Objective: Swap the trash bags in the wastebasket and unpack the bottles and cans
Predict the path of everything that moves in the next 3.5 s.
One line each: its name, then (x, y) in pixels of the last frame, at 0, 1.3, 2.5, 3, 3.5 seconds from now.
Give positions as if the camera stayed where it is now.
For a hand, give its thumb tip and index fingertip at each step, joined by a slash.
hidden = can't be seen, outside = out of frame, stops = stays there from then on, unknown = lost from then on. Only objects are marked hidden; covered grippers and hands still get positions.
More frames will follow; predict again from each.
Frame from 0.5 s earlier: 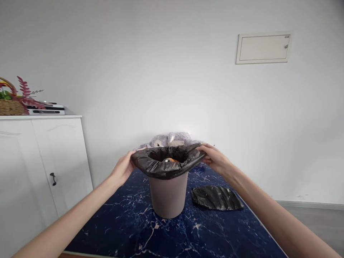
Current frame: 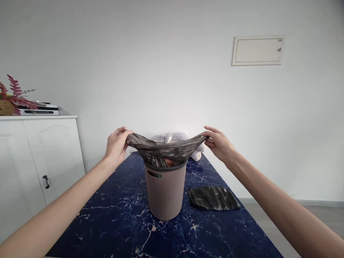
black trash bag filled with cans and bottles: (167, 151) (174, 167) (167, 156) (171, 169) (171, 154)
right hand: (201, 135)/(204, 127) (208, 177)/(197, 169) (218, 134)/(207, 141) (216, 192)/(205, 183) (198, 141)/(191, 143)

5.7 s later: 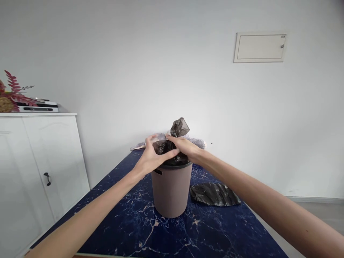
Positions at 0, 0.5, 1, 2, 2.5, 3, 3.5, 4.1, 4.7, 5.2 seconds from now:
mauve plastic wastebasket: (171, 186) (171, 186) (171, 186) (171, 186) (171, 186) (171, 186) (170, 188) (168, 179) (142, 175) (137, 177)
black trash bag filled with cans and bottles: (173, 149) (174, 153) (171, 153) (173, 154) (172, 157) (166, 158) (176, 141) (219, 148) (213, 163) (207, 166)
left hand: (175, 150)/(159, 132) (169, 149)/(171, 152) (166, 129)/(176, 144) (166, 132)/(167, 138) (163, 140)/(163, 148) (161, 131)/(163, 137) (160, 157)/(152, 143) (167, 173)/(163, 166) (142, 170)/(138, 163) (134, 172)/(131, 160)
right hand: (164, 135)/(164, 146) (174, 147)/(171, 147) (185, 141)/(169, 137) (178, 144)/(183, 156) (178, 142)/(186, 154) (162, 164)/(172, 161) (181, 117)/(182, 122) (221, 125)/(220, 130) (198, 153)/(202, 152) (188, 161)/(190, 159)

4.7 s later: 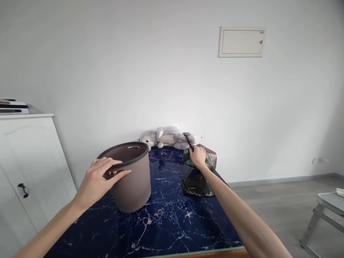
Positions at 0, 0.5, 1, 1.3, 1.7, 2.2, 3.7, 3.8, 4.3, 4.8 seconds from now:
mauve plastic wastebasket: (128, 178) (124, 180) (140, 175) stops
black trash bag filled with cans and bottles: (203, 158) (197, 161) stops
empty black trash bag: (198, 186) (198, 186) (198, 186) (193, 193) (189, 194) (187, 199) (169, 197) (169, 195) (182, 231) (174, 243)
left hand: (129, 172)/(125, 165) (120, 175)/(117, 162) (130, 190)/(100, 168) (130, 212)/(119, 188) (126, 216)/(127, 218) (127, 218)/(125, 226) (122, 219)/(119, 228) (122, 219)/(119, 227) (121, 220)/(118, 229) (122, 221)/(118, 231)
right hand: (189, 149)/(192, 148) (179, 157)/(181, 156) (198, 199)/(197, 191) (195, 207)/(195, 203) (195, 204)/(198, 209) (203, 199)/(206, 190) (197, 206)/(202, 201) (197, 207)/(200, 203) (199, 213)/(197, 211) (193, 218)/(193, 213)

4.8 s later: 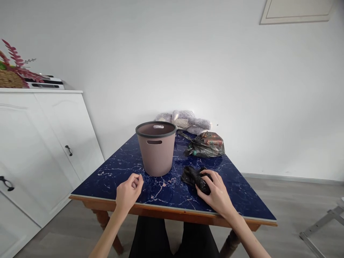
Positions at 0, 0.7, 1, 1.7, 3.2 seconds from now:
empty black trash bag: (196, 179) (189, 179) (188, 179) (189, 175) (178, 180)
left hand: (142, 177)/(140, 183) (144, 178)/(141, 183) (146, 176)/(144, 182) (143, 175)/(141, 180) (161, 181)/(159, 173)
right hand: (199, 185)/(200, 181) (186, 194)/(182, 191) (186, 194)/(182, 191) (185, 191)/(181, 187) (197, 179)/(201, 169)

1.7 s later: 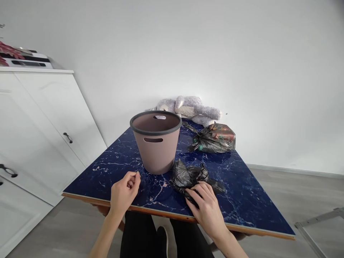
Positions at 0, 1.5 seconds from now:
empty black trash bag: (193, 178) (180, 187)
left hand: (140, 177)/(138, 181) (160, 188)/(158, 176)
right hand: (188, 196)/(183, 191) (204, 186)/(208, 174)

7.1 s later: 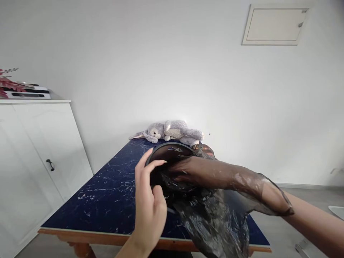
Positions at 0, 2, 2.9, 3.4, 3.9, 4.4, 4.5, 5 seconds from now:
mauve plastic wastebasket: (173, 176) (161, 182) (161, 182) (167, 184) (219, 185) (225, 176) stops
empty black trash bag: hidden (162, 167) (163, 171) (168, 175) (223, 179) (227, 167) stops
left hand: (154, 184)/(165, 163) (132, 150)/(135, 158) (139, 191)/(130, 170) (141, 213)/(144, 211) (132, 203)/(134, 206) stops

